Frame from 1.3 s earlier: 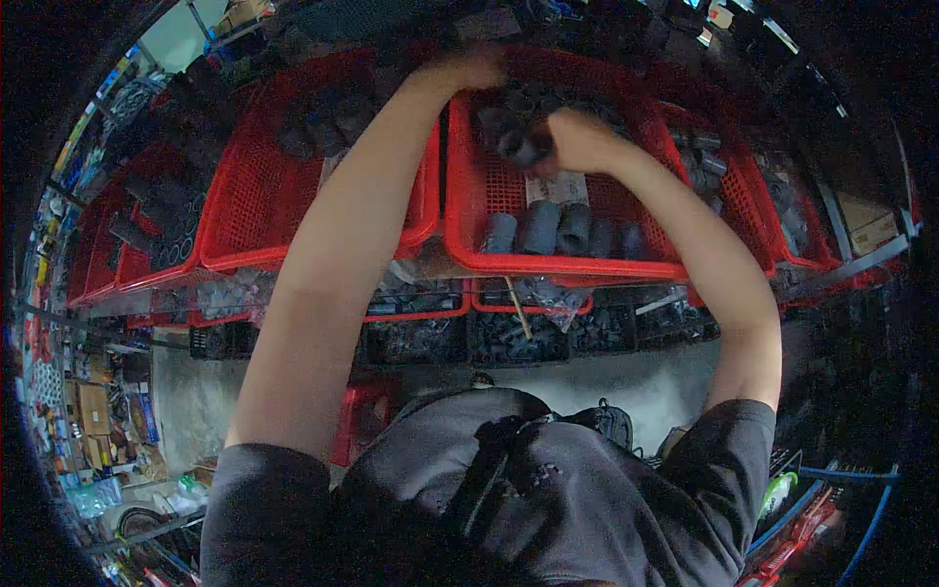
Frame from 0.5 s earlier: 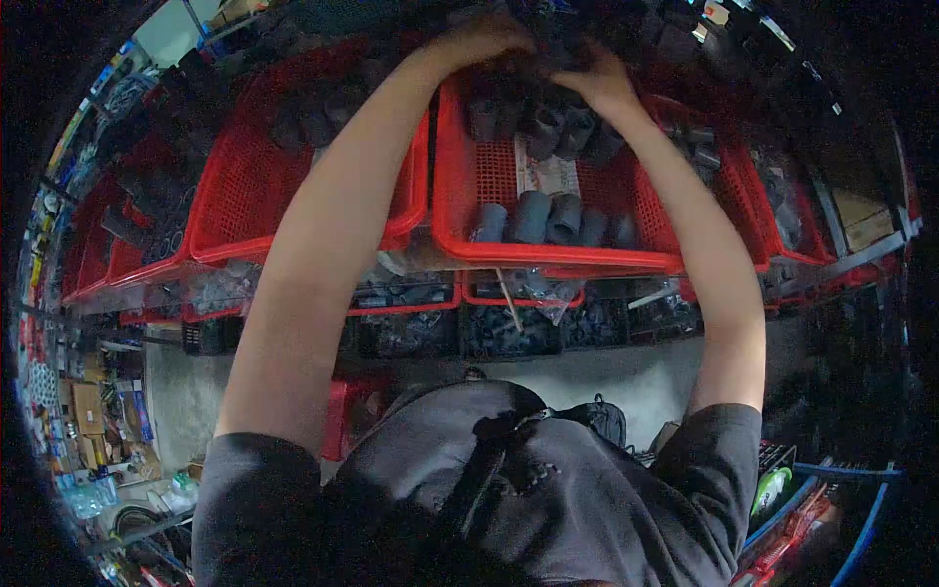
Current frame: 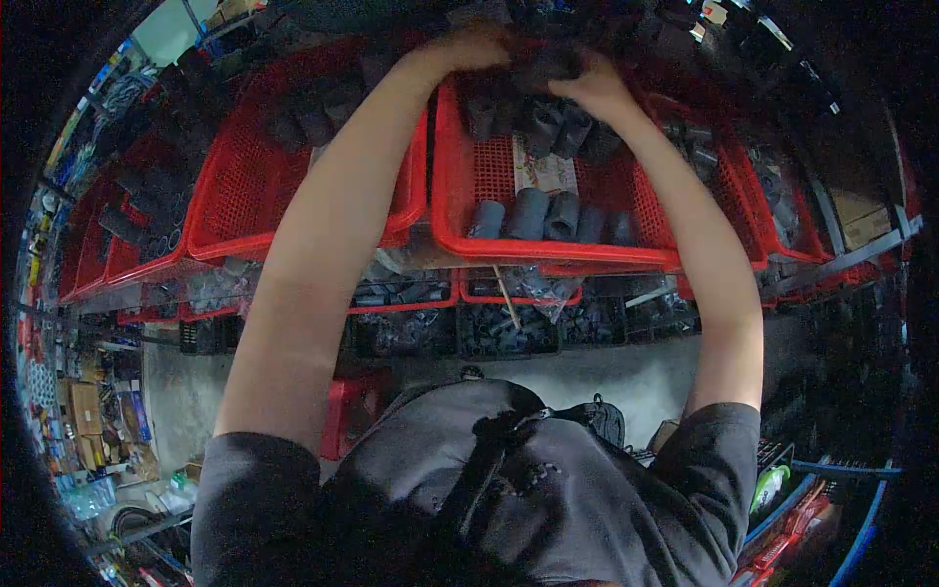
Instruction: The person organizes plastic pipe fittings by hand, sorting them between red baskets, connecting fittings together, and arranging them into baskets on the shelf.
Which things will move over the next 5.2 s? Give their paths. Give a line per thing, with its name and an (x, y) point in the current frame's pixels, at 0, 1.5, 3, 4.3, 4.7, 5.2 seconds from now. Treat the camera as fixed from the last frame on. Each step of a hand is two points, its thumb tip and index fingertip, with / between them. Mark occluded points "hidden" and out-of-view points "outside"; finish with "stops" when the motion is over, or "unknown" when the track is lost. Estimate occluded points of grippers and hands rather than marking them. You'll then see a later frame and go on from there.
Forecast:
gray pipe coupling: (555, 68) (559, 62) (536, 100) (491, 87) (487, 91) (508, 105)
left hand: (518, 59)/(518, 44) (557, 63)/(545, 40) (476, 52)/(478, 40) (466, 61)/(467, 57) (474, 65)/(478, 59) (516, 81)/(527, 66)
right hand: (539, 86)/(553, 51) (532, 74)/(544, 39) (532, 111)/(524, 85) (498, 95)/(498, 86) (490, 99)/(485, 75) (671, 356)/(658, 343)

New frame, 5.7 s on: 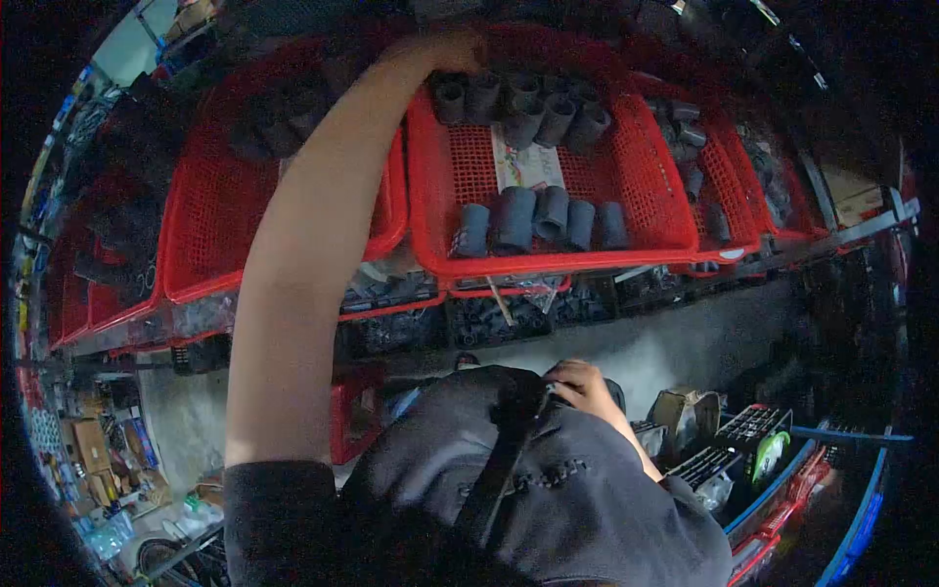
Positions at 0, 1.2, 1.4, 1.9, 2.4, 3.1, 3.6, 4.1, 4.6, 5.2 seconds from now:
gray pipe coupling: (552, 213) (550, 219) (548, 217) (557, 209) (478, 107) (490, 121) (493, 116) hidden hidden hidden
gray pipe coupling: (580, 225) (580, 225) (580, 225) (585, 224) (578, 123) (552, 96) (541, 97) (475, 102) (464, 89) hidden
left hand: (476, 73)/(481, 64) (557, 217)/(564, 187) (559, 217)/(559, 183) (557, 212)/(564, 190) (487, 101)/(487, 75) (493, 116)/(505, 99) (500, 105)/(501, 98) (482, 36)/(485, 29) (479, 41)/(481, 23) (539, 208)/(515, 174)
right hand: (551, 388)/(550, 378) (668, 398)/(656, 377) (622, 218)/(624, 193) (592, 224)/(608, 206) (577, 115)/(578, 85) (545, 114)/(545, 83) (542, 114)/(531, 80) (480, 115)/(465, 86) (477, 111)/(456, 87) (627, 243)/(622, 212)

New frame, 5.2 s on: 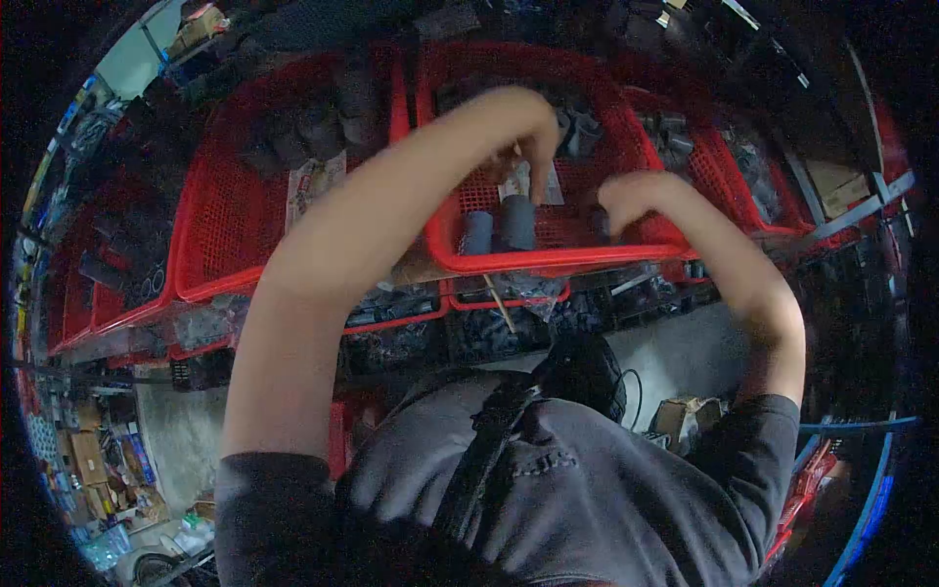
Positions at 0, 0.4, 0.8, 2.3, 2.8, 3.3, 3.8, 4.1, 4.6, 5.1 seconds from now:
gray pipe coupling: (477, 232) (477, 232) (477, 232) (520, 210) (525, 159) stops
gray pipe coupling: (516, 222) (516, 228) (511, 223) (556, 168) stops
gray pipe coupling: (602, 222) (597, 184) (590, 157) (579, 180) (587, 168) (591, 166) hidden hidden hidden hidden
left hand: (538, 207)/(515, 181) (522, 223)/(526, 204) (520, 213)/(517, 197) (521, 198)/(522, 187) (534, 155)/(542, 136) (540, 149)/(532, 131) (437, 455)/(433, 421) (404, 494)/(401, 478) (282, 518)/(291, 505) outside
right hand: (617, 240)/(611, 214) (612, 197)/(598, 162) (591, 165)/(580, 149) (567, 192)/(569, 170) (573, 175)/(578, 167) (579, 179)/(578, 162) (583, 442)/(550, 412) (484, 424)/(459, 420) (353, 465)/(346, 456) (231, 502)/(232, 495)

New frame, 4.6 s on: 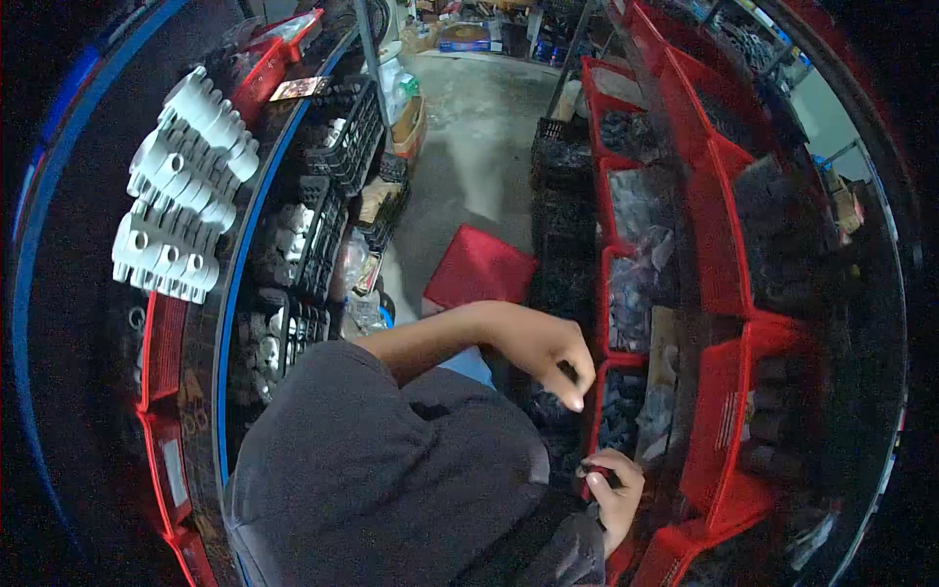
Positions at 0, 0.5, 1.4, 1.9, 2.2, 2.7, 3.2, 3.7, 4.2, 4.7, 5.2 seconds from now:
left hand: (576, 409)/(566, 400) (341, 96)/(335, 89) (402, 229)/(395, 219) (404, 302)/(401, 307) (398, 312)/(395, 317) (447, 299)/(452, 300) (519, 386)/(526, 405) (561, 305)/(547, 316) (584, 421)/(572, 435) outside outside
right hand: (588, 476)/(590, 463) (555, 281)/(555, 277) (563, 374)/(561, 370) (571, 400)/(569, 396) (561, 392)/(559, 387) (547, 425)/(545, 424) (560, 430)/(547, 431) (487, 452)/(477, 447) (406, 470)/(400, 464) outside outside

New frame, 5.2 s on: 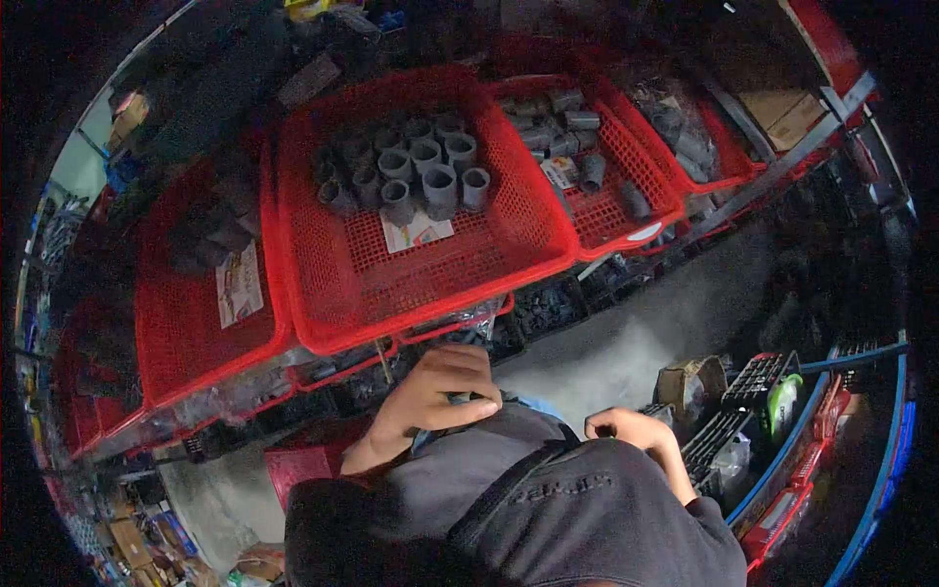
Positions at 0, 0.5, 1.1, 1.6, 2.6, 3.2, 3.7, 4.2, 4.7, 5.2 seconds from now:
gray hex pipe adapter: hidden hidden hidden hidden hidden (563, 118) (563, 116) (565, 112) (562, 100) (575, 91)
left hand: (496, 410)/(496, 402) (484, 397)/(484, 384) (585, 122)/(573, 91) (515, 106)/(503, 93) (533, 141)/(518, 127) (525, 149)/(512, 143) (535, 149)/(522, 137) (547, 131)/(545, 137) (542, 124)/(535, 132) (557, 126)/(549, 134)
right hand: (596, 457)/(598, 444) (680, 334)/(674, 319) (572, 129)/(546, 94) (563, 122)/(535, 92) (559, 129)/(541, 115) (562, 131)/(541, 111) (578, 132)/(550, 121) (565, 121)/(547, 112) (562, 105)/(545, 87) (570, 93)/(556, 82)

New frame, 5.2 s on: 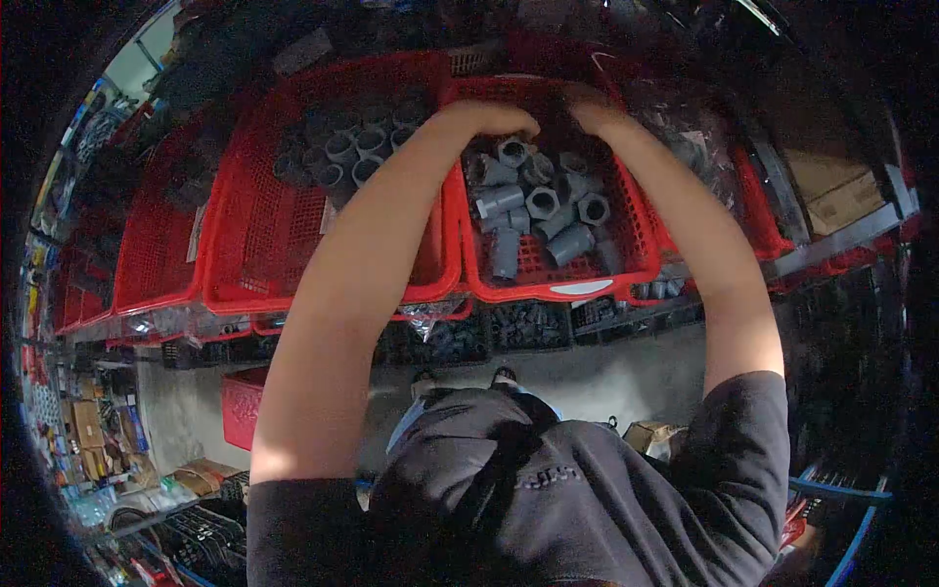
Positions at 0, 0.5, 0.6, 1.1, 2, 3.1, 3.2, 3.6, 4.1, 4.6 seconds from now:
gray hex pipe adapter: (512, 151) (512, 148) (516, 145) (532, 85) (493, 128) (534, 87) (533, 91) (527, 94) (524, 97) hidden
gray hex pipe adapter: (569, 100) (574, 97) (571, 98) (561, 119) hidden hidden hidden hidden hidden hidden
left hand: (535, 135)/(530, 143) (532, 147)/(518, 138) (535, 140)/(518, 125) (548, 101)/(543, 45) (492, 128)/(496, 113) (523, 84)/(528, 61) (513, 74)/(513, 44) (507, 76)/(506, 51) (500, 117)/(497, 109) (514, 150)/(506, 147)
right hand: (566, 102)/(556, 86) (564, 84)/(561, 71) (562, 84)/(560, 74) (548, 73)/(539, 50) (546, 102)/(536, 95) (528, 108)/(522, 77) (528, 107)/(521, 78) (522, 116)/(521, 86) (524, 96)/(517, 77) (525, 110)/(518, 93)

